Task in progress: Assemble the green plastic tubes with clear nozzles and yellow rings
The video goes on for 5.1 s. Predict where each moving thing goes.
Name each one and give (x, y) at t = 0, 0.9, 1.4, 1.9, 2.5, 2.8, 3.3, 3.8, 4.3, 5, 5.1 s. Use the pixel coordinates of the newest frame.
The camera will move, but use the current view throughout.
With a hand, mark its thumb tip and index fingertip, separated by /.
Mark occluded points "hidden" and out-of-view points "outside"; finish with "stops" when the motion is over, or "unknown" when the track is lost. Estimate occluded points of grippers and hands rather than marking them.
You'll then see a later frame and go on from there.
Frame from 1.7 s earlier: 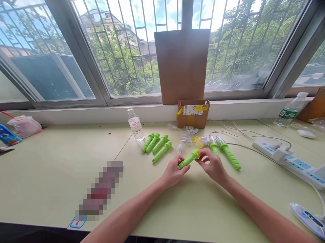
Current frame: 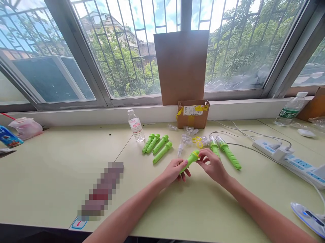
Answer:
left hand: (190, 160)/(189, 168) (187, 163)/(184, 163) (187, 162)/(185, 164) (187, 157)/(185, 166) (191, 165)/(185, 163) (188, 162)/(183, 164) (188, 159)/(183, 166) (185, 155)/(186, 169) (189, 160)/(184, 165) stops

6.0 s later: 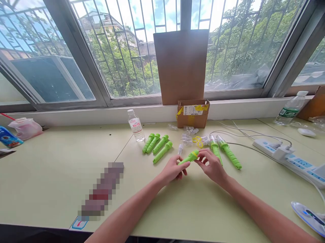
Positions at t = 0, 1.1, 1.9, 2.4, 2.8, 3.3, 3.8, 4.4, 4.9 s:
green plastic tube with yellow ring: (189, 159) (189, 160) (188, 160) (186, 162) (187, 161) (184, 154) (174, 151) stops
left hand: (191, 162)/(185, 164) (191, 161)/(185, 165) (190, 162)/(185, 165) (187, 156)/(187, 167) (187, 155)/(187, 168) (186, 155)/(183, 162) (182, 154)/(178, 157) stops
right hand: (196, 159)/(198, 159) (196, 160)/(197, 159) (196, 161)/(197, 160) (196, 162)/(198, 164) (198, 161)/(198, 164) (205, 148)/(202, 152) (209, 146)/(199, 147) (206, 149)/(202, 150) (201, 153)/(202, 155)

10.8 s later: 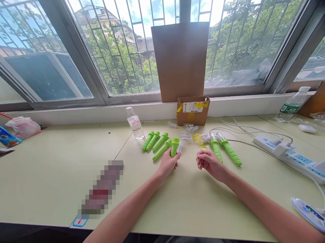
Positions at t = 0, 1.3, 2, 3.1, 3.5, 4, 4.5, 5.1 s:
right hand: (198, 156)/(199, 159) (203, 156)/(204, 160) (195, 160)/(193, 164) (198, 162)/(200, 164) (198, 162)/(200, 165) (196, 160)/(198, 164) stops

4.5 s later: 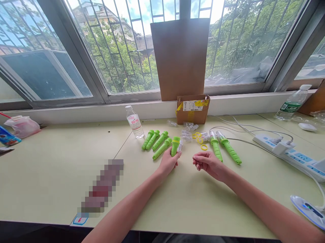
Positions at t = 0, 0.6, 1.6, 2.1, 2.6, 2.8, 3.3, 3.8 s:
green plastic tube with yellow ring: (175, 148) (175, 148) (176, 148) (184, 154) (189, 161) (191, 161) (185, 156) (186, 157)
left hand: (183, 152)/(179, 155) (182, 153)/(178, 155) (183, 154)/(181, 157) (191, 162)/(190, 167) (188, 169)/(188, 172) (186, 171)/(186, 173) (190, 166)/(190, 171) (191, 166)/(190, 171)
right hand: (195, 158)/(194, 161) (195, 159)/(197, 162) (193, 159)/(193, 162) (191, 162)/(189, 166) (189, 167)/(191, 172) (189, 169)/(192, 173) (189, 165)/(187, 169) (189, 165)/(187, 169)

